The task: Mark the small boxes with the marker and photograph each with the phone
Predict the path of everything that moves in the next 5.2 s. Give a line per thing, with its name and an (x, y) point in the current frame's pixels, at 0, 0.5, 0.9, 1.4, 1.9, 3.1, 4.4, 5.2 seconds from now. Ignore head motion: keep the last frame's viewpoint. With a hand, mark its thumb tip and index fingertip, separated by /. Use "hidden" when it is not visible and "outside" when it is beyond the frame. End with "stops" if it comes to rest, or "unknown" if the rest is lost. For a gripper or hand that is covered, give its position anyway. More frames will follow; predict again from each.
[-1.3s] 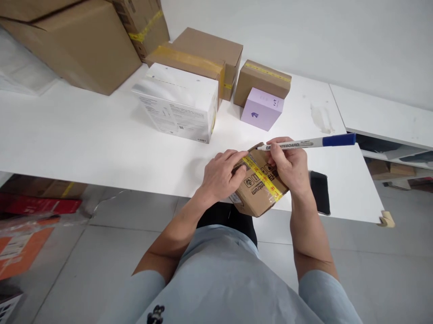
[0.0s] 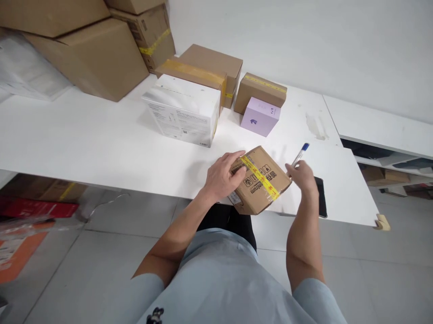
white marker with blue cap: (298, 158) (288, 170) stops
black smartphone: (321, 197) (316, 190) (314, 191) (318, 179) (286, 168) (275, 161) (311, 184) (318, 197)
left hand: (243, 167)/(245, 153) (242, 167)/(241, 154) (242, 168)/(241, 154) (242, 167)/(241, 154) (241, 167)/(241, 154) (241, 167)/(240, 153) (242, 167)/(241, 154) (233, 173)/(233, 163)
right hand: (287, 165)/(290, 166) (301, 180)/(316, 183) (301, 187)/(320, 192) (301, 182)/(325, 174) (269, 178)/(317, 146) (257, 173)/(307, 140) (297, 182)/(331, 178) (271, 199)/(286, 173)

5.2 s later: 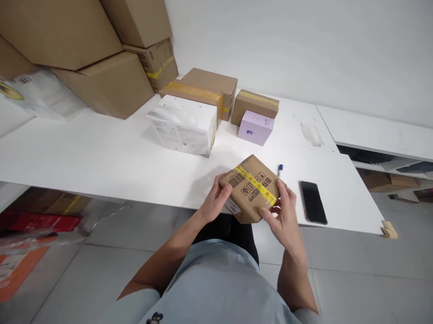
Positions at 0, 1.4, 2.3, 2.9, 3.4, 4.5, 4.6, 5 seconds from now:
small brown cardboard box with yellow tape and black print: (252, 188) (256, 133) stops
white marker with blue cap: (279, 174) (279, 174) (279, 174) (306, 187) (301, 206) (287, 202) (290, 204) (286, 217)
white Super Meal box with avocado pictures: (185, 125) (187, 126) (247, 179) (248, 181) (251, 177) (243, 175) (245, 175) (252, 181)
left hand: (228, 181)/(230, 172) (161, 112)/(158, 117) (224, 183)/(211, 173) (222, 186)/(210, 166) (215, 186)/(215, 169) (206, 185)/(212, 178) (208, 189)/(213, 179) (211, 205)/(211, 189)
right hand: (266, 206)/(280, 180) (228, 149)/(230, 148) (293, 191)/(285, 189) (290, 187)/(290, 192) (289, 197)/(293, 192) (276, 197)/(285, 191) (275, 199)/(287, 192) (272, 209)/(285, 199)

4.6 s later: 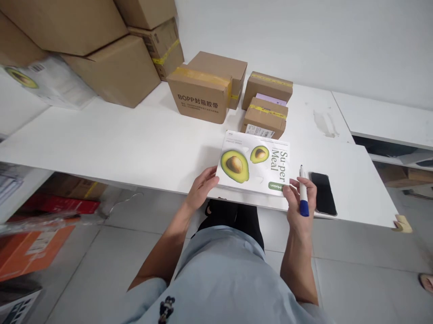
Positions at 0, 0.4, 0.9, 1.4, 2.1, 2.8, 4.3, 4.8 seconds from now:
white marker with blue cap: (303, 191) (296, 203) (302, 208) (316, 198) (360, 175) (328, 155) (298, 175) (302, 176)
white Super Meal box with avocado pictures: (254, 164) (260, 170) (250, 167) (246, 159) (259, 147) stops
left hand: (218, 177)/(221, 168) (219, 192)/(219, 177) (220, 184)/(215, 165) (226, 172)/(233, 159) (256, 180)/(262, 176) (252, 172)/(259, 173) stops
right hand: (284, 188)/(297, 181) (280, 198)/(294, 188) (290, 190)/(274, 187) (301, 188)/(297, 186) (346, 171)/(330, 165) (290, 162)/(283, 167) (281, 180)/(288, 188) (309, 190)/(330, 195)

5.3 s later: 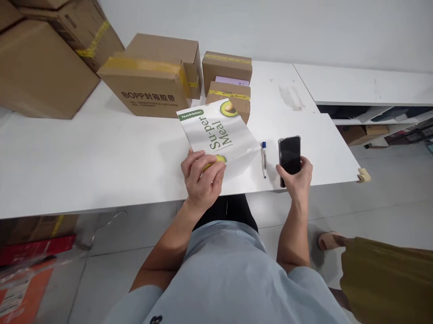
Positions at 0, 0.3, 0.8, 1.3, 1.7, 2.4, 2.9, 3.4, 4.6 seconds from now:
black smartphone: (290, 159) (281, 173) (229, 196) (229, 188) (233, 188) (238, 173) (293, 158) (295, 160) (300, 165)
left hand: (220, 165)/(225, 165) (222, 164)/(226, 163) (222, 168)/(226, 162) (221, 167)/(226, 162) (222, 167)/(225, 162) (221, 165)/(224, 162) (223, 169)/(228, 162) (236, 170)/(235, 157) (186, 146)/(196, 152)
right hand: (277, 166)/(298, 157) (261, 185)/(291, 165) (232, 195)/(260, 172) (228, 191)/(255, 167) (226, 188)/(254, 164) (227, 183)/(253, 160) (281, 163)/(300, 158) (286, 160)/(303, 159) (251, 145)/(258, 128)

